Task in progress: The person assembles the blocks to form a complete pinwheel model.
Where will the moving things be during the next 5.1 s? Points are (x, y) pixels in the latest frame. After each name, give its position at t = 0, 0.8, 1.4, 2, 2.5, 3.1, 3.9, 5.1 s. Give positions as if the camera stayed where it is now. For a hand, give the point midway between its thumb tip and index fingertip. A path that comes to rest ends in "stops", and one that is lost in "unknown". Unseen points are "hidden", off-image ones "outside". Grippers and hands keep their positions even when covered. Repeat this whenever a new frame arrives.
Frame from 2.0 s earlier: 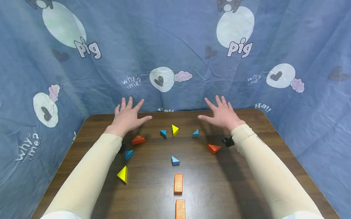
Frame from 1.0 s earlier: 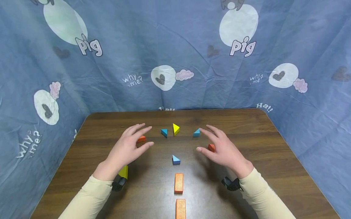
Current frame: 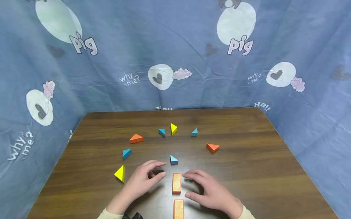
orange rectangular block: (178, 210) (178, 210) (178, 210) (178, 207) (176, 202) (175, 199) stops
left hand: (162, 168) (171, 176) (170, 175) (169, 175) (169, 174) (169, 174) (168, 175) (169, 187)
right hand: (180, 184) (176, 205) (176, 208) (174, 206) (174, 202) stops

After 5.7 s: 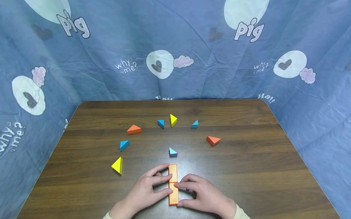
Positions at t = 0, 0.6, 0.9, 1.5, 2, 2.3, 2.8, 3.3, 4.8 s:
small blue triangular block: (173, 153) (173, 153) (173, 153) (173, 153) (173, 154) (172, 153) (172, 155) (174, 159) (172, 162)
right hand: (172, 194) (180, 159) (173, 151) (168, 150) (170, 153) (171, 154) (172, 156) (173, 159) (171, 162)

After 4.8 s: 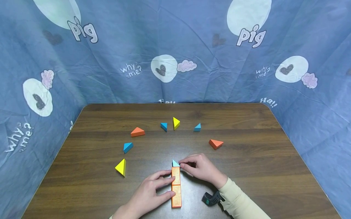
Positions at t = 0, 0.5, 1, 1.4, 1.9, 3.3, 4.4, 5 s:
right hand: (174, 164) (174, 165) (175, 165) (175, 164) (183, 156) (213, 142) stops

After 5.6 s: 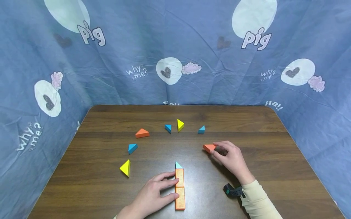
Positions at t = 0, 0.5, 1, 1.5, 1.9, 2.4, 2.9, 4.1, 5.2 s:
red-orange triangular block: (210, 148) (200, 151) (191, 154) (186, 158) (184, 160) (184, 161) stops
right hand: (207, 148) (197, 151) (189, 154) (184, 157) (182, 160) (181, 161) (181, 160) (182, 161) (187, 154)

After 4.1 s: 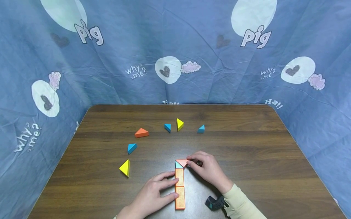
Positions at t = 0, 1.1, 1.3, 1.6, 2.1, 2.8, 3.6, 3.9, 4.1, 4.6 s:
small blue triangular block: (201, 129) (201, 129) (201, 129) (201, 129) (201, 129) (202, 129) (201, 129) (201, 129) (200, 131) (193, 135)
right hand: (182, 160) (187, 153) (192, 146) (198, 136) (199, 128) (198, 127) (197, 127) (197, 128) (196, 129) (190, 133)

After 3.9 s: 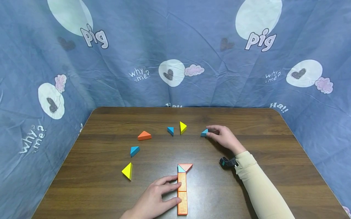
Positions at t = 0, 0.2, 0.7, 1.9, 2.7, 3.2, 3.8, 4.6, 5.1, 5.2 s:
small blue triangular block: (205, 133) (203, 134) (197, 138) (184, 155) (182, 159) stops
right hand: (201, 131) (199, 132) (193, 136) (181, 152) (178, 156) stops

